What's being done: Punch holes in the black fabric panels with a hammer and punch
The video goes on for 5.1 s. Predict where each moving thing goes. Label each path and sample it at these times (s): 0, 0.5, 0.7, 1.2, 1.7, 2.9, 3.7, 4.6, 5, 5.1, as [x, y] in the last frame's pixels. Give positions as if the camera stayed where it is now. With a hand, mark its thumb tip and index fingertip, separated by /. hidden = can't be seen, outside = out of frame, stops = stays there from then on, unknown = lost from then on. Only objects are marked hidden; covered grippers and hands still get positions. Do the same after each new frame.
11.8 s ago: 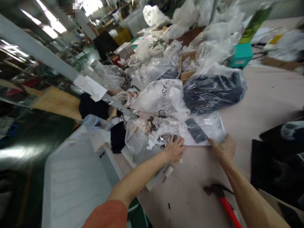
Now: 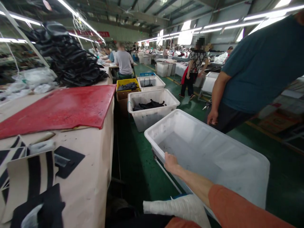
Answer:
wide white plastic bin: [207, 158] [173, 154] [162, 156] outside stops
black fabric panel with wrapped handle: [39, 212] [39, 212] [39, 212] outside outside outside outside outside outside outside
right hand: [163, 161]/[165, 158] [155, 188]/[149, 180] [154, 190]/[147, 185] outside outside outside unknown

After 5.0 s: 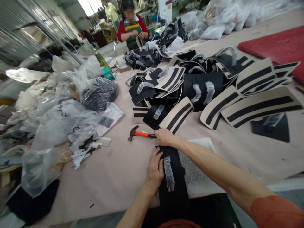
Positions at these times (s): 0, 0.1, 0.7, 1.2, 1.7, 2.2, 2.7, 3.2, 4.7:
red-handled claw hammer: [145, 134] [147, 134] [195, 144] [197, 148] [197, 147] [197, 147] [196, 146] [196, 146] [185, 160]
small white-wrapped hole punch: hidden hidden [146, 134] [145, 133] [144, 136] [161, 147] [160, 149] [161, 149] [159, 154]
left hand: [161, 160]/[164, 152] [161, 161]/[164, 152] [147, 139]/[147, 140] [148, 143]/[154, 136] [143, 138]/[144, 136] [164, 148]/[161, 141] [163, 149]/[161, 144] [166, 152]/[165, 146] [167, 153]/[169, 153]
right hand: [159, 137]/[157, 136] [161, 138]/[159, 136] [197, 158]/[199, 164] [198, 157]/[201, 161] [198, 157]/[201, 161] [198, 157]/[202, 161] [198, 157]/[202, 161] [198, 157]/[202, 161] [196, 175]/[202, 179]

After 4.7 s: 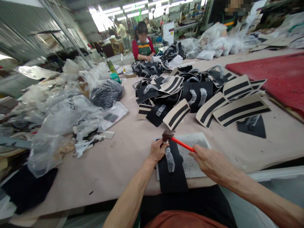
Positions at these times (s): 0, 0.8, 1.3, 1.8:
red-handled claw hammer: [183, 144] [187, 141] [202, 133] [207, 131]
wide white plastic bin: [278, 199] [278, 199] [278, 199] outside
black fabric panel with wrapped handle: [171, 166] [171, 166] [180, 160] [188, 155]
small white-wrapped hole punch: [161, 143] [163, 142] [175, 139] [186, 137]
right hand: [192, 151]/[197, 155] [195, 150]/[198, 154] [215, 150]/[221, 145] outside

